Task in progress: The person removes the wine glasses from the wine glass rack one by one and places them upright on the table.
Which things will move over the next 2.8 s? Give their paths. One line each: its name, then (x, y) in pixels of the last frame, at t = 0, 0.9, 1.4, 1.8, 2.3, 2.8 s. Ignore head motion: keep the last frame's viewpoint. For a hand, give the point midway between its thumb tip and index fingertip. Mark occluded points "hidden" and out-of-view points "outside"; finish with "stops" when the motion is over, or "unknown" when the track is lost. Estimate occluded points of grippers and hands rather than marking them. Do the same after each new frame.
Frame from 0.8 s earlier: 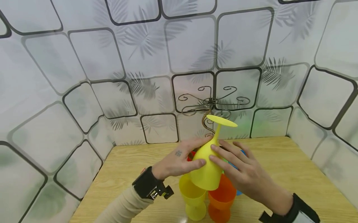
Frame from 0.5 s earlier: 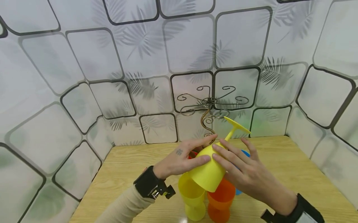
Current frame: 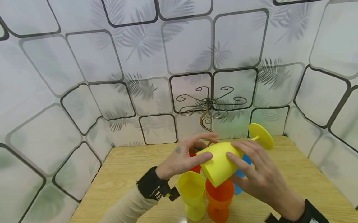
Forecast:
yellow plastic wine glass: (225, 159) (250, 174) (249, 181) (248, 184) (245, 187) (244, 189)
left hand: (215, 144) (241, 163) (245, 174) (244, 174) (242, 178) (241, 181)
right hand: (226, 164) (250, 172) (252, 182) (250, 184) (246, 186) (244, 187)

